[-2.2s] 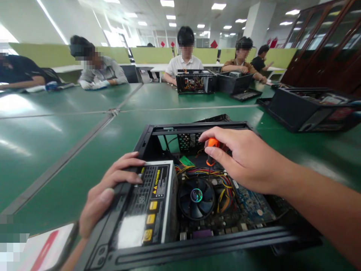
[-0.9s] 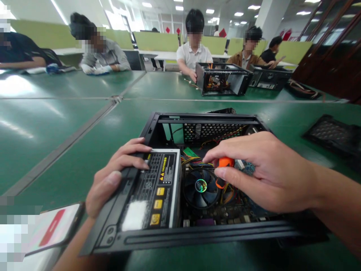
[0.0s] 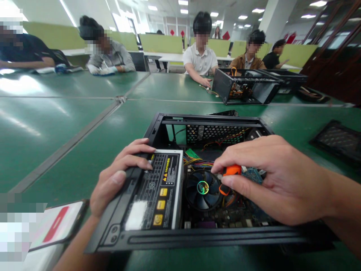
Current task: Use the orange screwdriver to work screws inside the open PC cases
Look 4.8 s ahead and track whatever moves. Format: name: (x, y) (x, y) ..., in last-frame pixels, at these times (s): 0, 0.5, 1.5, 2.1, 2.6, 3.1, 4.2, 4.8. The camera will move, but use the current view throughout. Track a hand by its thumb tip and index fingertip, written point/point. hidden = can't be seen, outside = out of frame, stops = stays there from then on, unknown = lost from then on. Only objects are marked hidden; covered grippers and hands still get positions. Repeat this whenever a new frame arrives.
orange-handled screwdriver: (228, 181) (235, 183) (204, 187) (195, 200) (196, 148) (196, 153) (288, 250) (179, 190)
open black PC case with yellow-labelled power supply: (206, 183) (206, 183) (207, 182) (207, 183) (208, 187) (209, 187) (215, 212) (82, 131)
left hand: (127, 172)/(149, 171) (127, 173)/(150, 172) (127, 173)/(150, 173) (126, 175)/(149, 173) (126, 177)/(149, 174) (126, 176)/(149, 174) (199, 181)/(195, 169) (120, 130)/(115, 134)
right hand: (228, 178)/(216, 181) (219, 198)/(213, 184) (202, 197)/(186, 182) (195, 205)/(171, 196) (190, 149)/(184, 149) (184, 156)/(188, 154) (269, 191)/(255, 169) unknown

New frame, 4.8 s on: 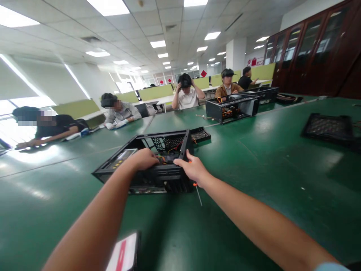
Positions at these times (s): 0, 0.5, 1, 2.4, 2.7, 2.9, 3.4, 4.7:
orange-handled screwdriver: (213, 195) (166, 186) (259, 173) (236, 165) stops
open black PC case with yellow-labelled power supply: (149, 164) (62, 183) (100, 161) stops
left hand: (158, 163)/(154, 167) (142, 143)/(138, 138) (223, 172)/(222, 170) (232, 179)/(233, 181) (233, 180)/(233, 184) (235, 182)/(235, 186) stops

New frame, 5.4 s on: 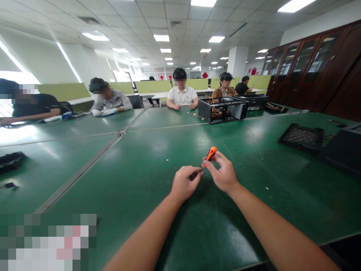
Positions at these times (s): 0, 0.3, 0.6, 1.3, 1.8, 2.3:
orange-handled screwdriver: (209, 157) (202, 161) (210, 161) (208, 161) (205, 163) (209, 160)
left hand: (202, 174)/(202, 173) (203, 176)/(203, 181) (200, 171)/(200, 171) (202, 176)/(203, 176) (205, 180)/(206, 183) (204, 177)/(205, 180)
right hand: (205, 162)/(203, 161) (200, 169)/(200, 168) (203, 166)/(204, 164) (206, 164)/(206, 148) (204, 166)/(201, 151) (207, 164)/(208, 147)

